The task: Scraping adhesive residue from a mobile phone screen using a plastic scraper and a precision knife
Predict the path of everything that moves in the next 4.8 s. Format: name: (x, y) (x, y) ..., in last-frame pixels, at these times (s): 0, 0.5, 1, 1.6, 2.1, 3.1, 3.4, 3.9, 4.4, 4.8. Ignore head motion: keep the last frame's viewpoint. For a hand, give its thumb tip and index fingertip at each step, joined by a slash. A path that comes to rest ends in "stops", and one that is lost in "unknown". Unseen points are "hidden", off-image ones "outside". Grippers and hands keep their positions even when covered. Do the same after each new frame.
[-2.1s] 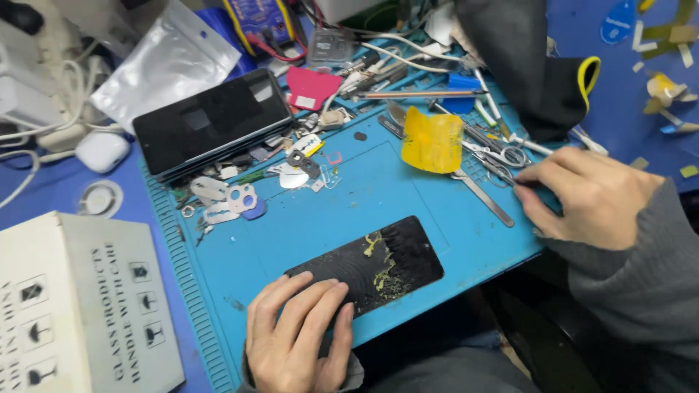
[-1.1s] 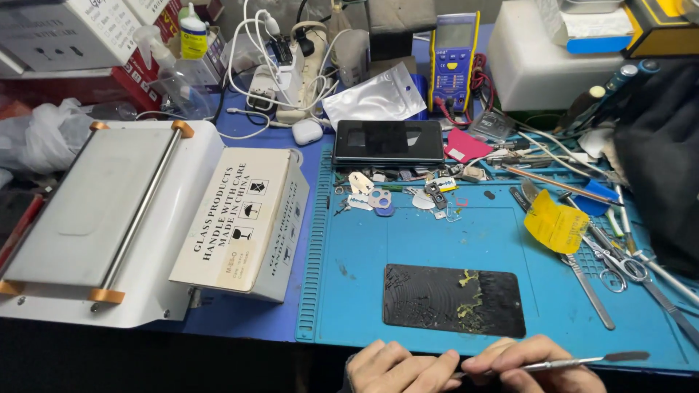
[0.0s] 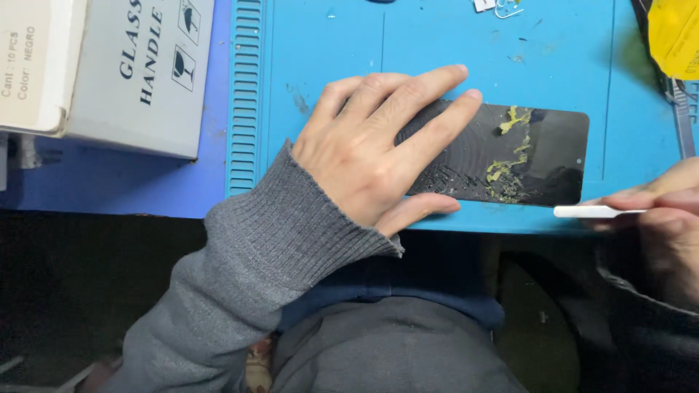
metal precision knife with flat blade: (650, 212) (638, 215) (643, 213) (642, 216) (628, 225) (636, 223) (639, 224) (645, 225) (637, 231) (631, 225)
left hand: (458, 213)/(470, 102) (454, 186)/(470, 126) (447, 185)/(467, 128) (448, 179)/(468, 125) stops
right hand: (624, 217)/(606, 209) (586, 205)/(572, 216) (564, 209)/(605, 205) (571, 211)/(606, 203) (576, 221)/(577, 216) (566, 216)/(573, 215) (579, 207)/(595, 215) (585, 206)/(601, 212) (570, 216)/(572, 217) (556, 211)/(574, 214)

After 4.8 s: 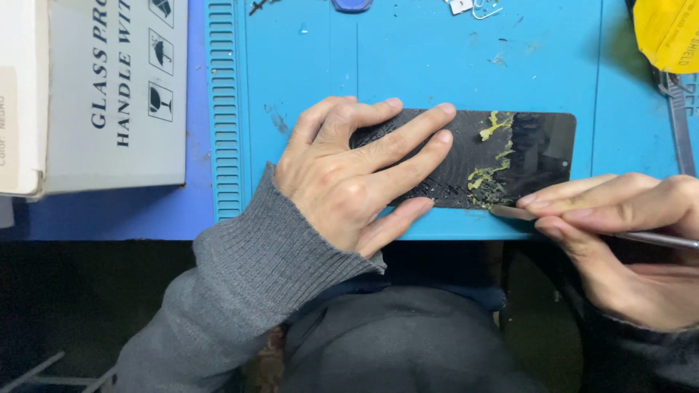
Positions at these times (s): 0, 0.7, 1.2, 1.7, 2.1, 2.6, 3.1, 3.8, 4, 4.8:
metal precision knife with flat blade: (618, 233) (629, 234) (627, 234) (627, 234) (611, 237) (614, 234) (617, 233) (643, 240) (642, 238) (629, 229)
right hand: (544, 217)/(561, 221) (558, 217)/(576, 217) (559, 216)/(576, 218) (560, 223)/(562, 221) (539, 227)/(576, 222) (542, 220)/(558, 222) (545, 220)/(579, 218) (536, 218)/(563, 223) (538, 210)/(562, 230) (550, 218)/(596, 217)

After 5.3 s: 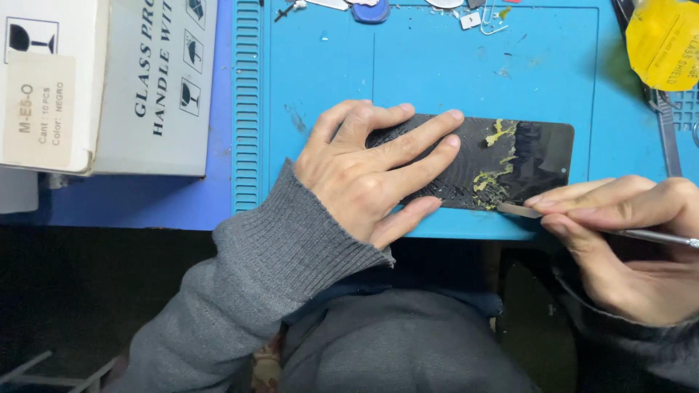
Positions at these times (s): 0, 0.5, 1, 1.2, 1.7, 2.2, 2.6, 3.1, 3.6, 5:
metal precision knife with flat blade: (620, 230) (622, 233) (634, 236) (633, 234) (622, 233) (620, 231) (616, 236) (615, 230) (618, 230) (608, 230)
right hand: (551, 215)/(590, 216) (549, 222)/(590, 222) (549, 224)/(581, 227) (549, 222)/(579, 224) (537, 223)/(576, 223) (536, 222)/(575, 217) (534, 224)/(576, 227) (543, 217)/(585, 219) (547, 215)/(586, 216) (524, 217)/(558, 220)

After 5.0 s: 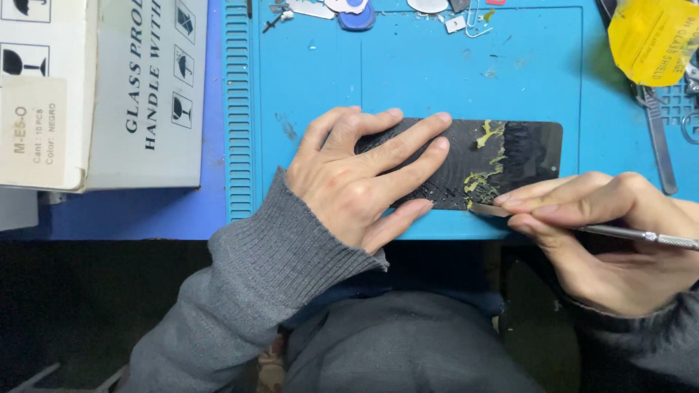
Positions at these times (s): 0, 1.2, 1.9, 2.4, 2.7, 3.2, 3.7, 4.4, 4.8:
metal precision knife with flat blade: (594, 228) (628, 211) (618, 208) (620, 209) (615, 213) (616, 215) (620, 219) (628, 216) (615, 221)
right hand: (513, 217)/(546, 219) (559, 200)/(604, 209) (542, 200)/(585, 200) (545, 202)/(591, 202) (539, 209)/(583, 209) (541, 212)/(583, 210) (544, 214)/(588, 214) (554, 206)/(602, 209) (536, 212)/(582, 215)

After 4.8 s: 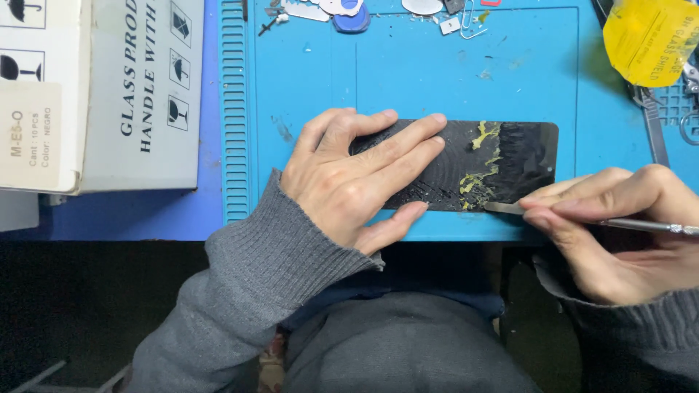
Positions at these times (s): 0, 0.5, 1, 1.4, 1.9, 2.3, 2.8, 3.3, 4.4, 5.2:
metal precision knife with flat blade: (612, 222) (613, 223) (608, 225) (625, 220) (620, 223) (604, 224) (609, 221) (604, 224) (611, 221) (594, 224)
right hand: (533, 212)/(579, 216) (534, 210)/(577, 215) (534, 215)/(555, 207) (548, 205)/(594, 213) (542, 207)/(588, 217) (526, 208)/(570, 218) (533, 207)/(580, 211) (527, 206)/(568, 217) (529, 204)/(580, 216) (527, 209)/(562, 213)

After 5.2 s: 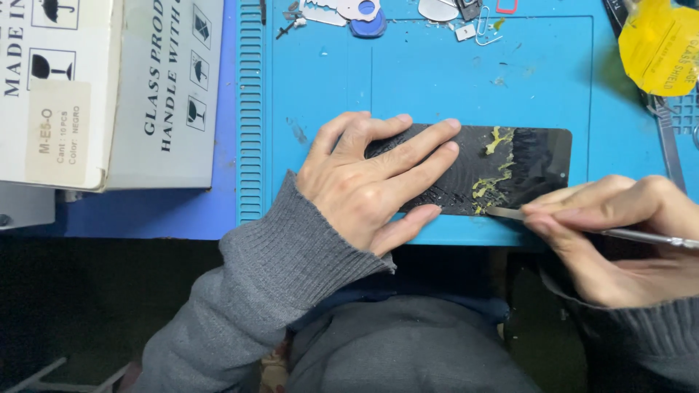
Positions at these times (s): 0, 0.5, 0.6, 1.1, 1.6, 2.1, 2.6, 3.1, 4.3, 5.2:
metal precision knife with flat blade: (609, 231) (625, 228) (615, 230) (615, 230) (616, 229) (614, 231) (612, 233) (608, 235) (610, 233) (620, 225)
right hand: (541, 215)/(577, 220) (546, 211)/(592, 224) (530, 210)/(571, 224) (528, 213)/(568, 227) (530, 213)/(563, 222) (529, 215)/(564, 220) (526, 213)/(562, 220) (528, 221)/(563, 214) (522, 212)/(560, 219) (539, 212)/(578, 224)

